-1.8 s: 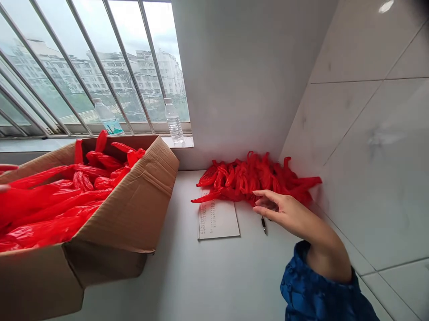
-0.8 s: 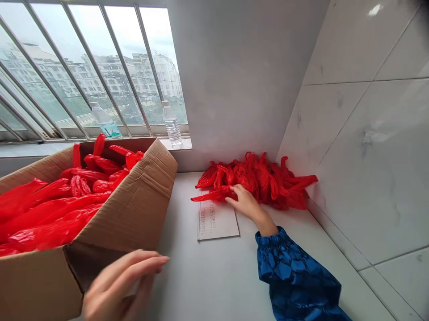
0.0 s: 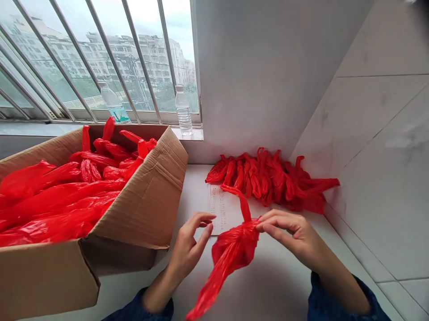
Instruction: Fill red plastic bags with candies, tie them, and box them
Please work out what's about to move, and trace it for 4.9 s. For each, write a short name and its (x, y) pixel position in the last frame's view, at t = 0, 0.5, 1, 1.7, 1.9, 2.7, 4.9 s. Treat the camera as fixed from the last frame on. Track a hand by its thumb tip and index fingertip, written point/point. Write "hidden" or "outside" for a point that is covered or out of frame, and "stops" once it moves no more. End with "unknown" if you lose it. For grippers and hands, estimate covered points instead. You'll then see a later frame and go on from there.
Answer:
red plastic bag of candies: (235, 248) (230, 239) (224, 243) (228, 235) (232, 235) (243, 237) (232, 207)
left hand: (211, 225)/(216, 222) (231, 260)/(232, 246) (228, 258)/(228, 255) (202, 226)/(202, 232) (204, 231)/(208, 226) (209, 217)/(208, 215) unknown
right hand: (262, 225)/(255, 234) (235, 254)/(239, 253) (236, 252)/(234, 256) (267, 232)/(267, 239) (258, 236)/(257, 235) (273, 214)/(272, 213) (256, 224)/(253, 193)

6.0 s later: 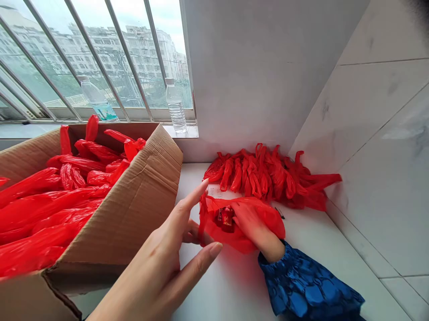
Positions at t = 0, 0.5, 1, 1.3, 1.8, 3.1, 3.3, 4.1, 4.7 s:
red plastic bag of candies: (235, 225) (234, 223) (238, 225) (238, 223) (243, 223) (241, 226) (239, 229) (233, 234) (243, 237)
red wrapped candy: hidden hidden hidden hidden hidden hidden (229, 222) (225, 211) (222, 206)
left hand: (213, 244)/(205, 187) (206, 238)/(198, 185) (212, 243)/(206, 188) (215, 246)/(210, 190) (212, 238)/(206, 184) (213, 252)/(214, 199) (214, 255)/(218, 203) (211, 234)/(214, 216) (211, 213)/(213, 225)
right hand: (233, 216)/(226, 206) (235, 217)/(230, 206) (234, 212)/(234, 206) (242, 212)/(234, 202) unknown

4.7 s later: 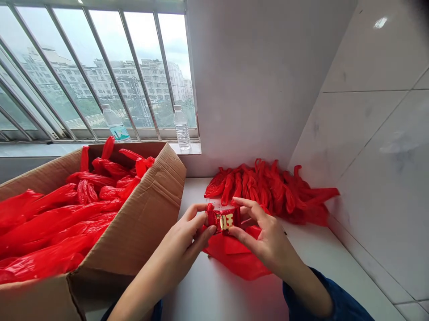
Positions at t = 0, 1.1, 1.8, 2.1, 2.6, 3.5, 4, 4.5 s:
red plastic bag of candies: (240, 250) (240, 250) (238, 234) (241, 231) (239, 231) (240, 244) (241, 240) (238, 239)
red wrapped candy: (224, 218) (227, 231) (234, 219) (234, 219) (234, 219) hidden hidden hidden
left hand: (214, 225)/(216, 237) (211, 222)/(210, 235) (209, 229)/(215, 211) (203, 223)/(206, 203) (201, 219)/(192, 226) (241, 223)/(248, 216) (229, 209)/(228, 205) (229, 209)/(230, 200)
right hand: (231, 231)/(233, 202) (240, 220)/(234, 226) (256, 220)/(246, 211) (282, 227)/(275, 215) (283, 221)/(276, 222) (231, 222)/(229, 195) (238, 217)/(231, 221) (252, 221)/(243, 228)

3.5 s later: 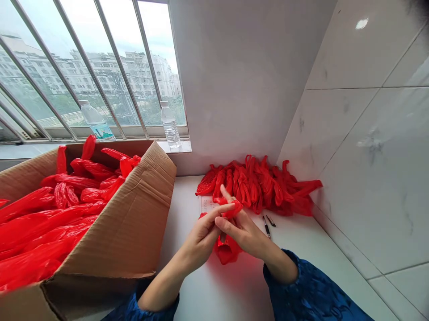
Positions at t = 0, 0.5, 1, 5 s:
left hand: (228, 219)/(235, 211) (216, 206)/(216, 202) (217, 206)/(218, 197) unknown
right hand: (218, 219)/(217, 192) (225, 213)/(219, 217) (240, 216)/(230, 223) (268, 221)/(261, 213)

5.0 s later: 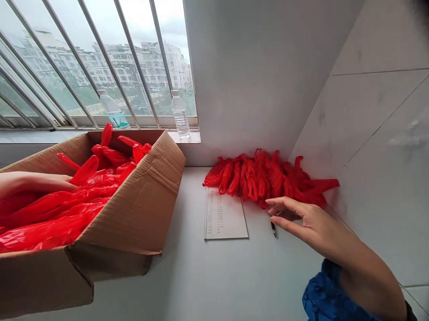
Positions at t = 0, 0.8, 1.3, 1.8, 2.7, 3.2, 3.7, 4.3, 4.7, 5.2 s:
right hand: (273, 215)/(266, 206) (282, 216)/(274, 205) (272, 219)/(266, 207) (247, 192)/(245, 191) (238, 181)/(236, 173) (239, 180)/(237, 175) (236, 175)/(238, 175) (240, 169)/(240, 161) unknown

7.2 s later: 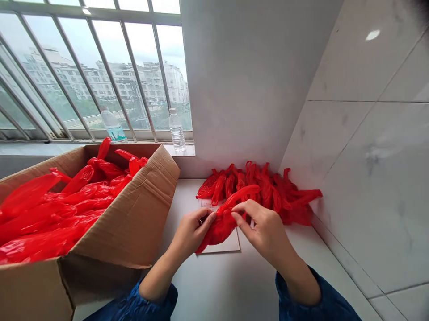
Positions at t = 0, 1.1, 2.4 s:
red plastic bag of candies: (221, 223) (218, 235) (219, 238)
left hand: (216, 213)/(214, 225) (212, 226)/(216, 223) (215, 223)/(217, 224)
right hand: (236, 214)/(234, 214) (236, 228)/(232, 231) (226, 219)/(225, 224)

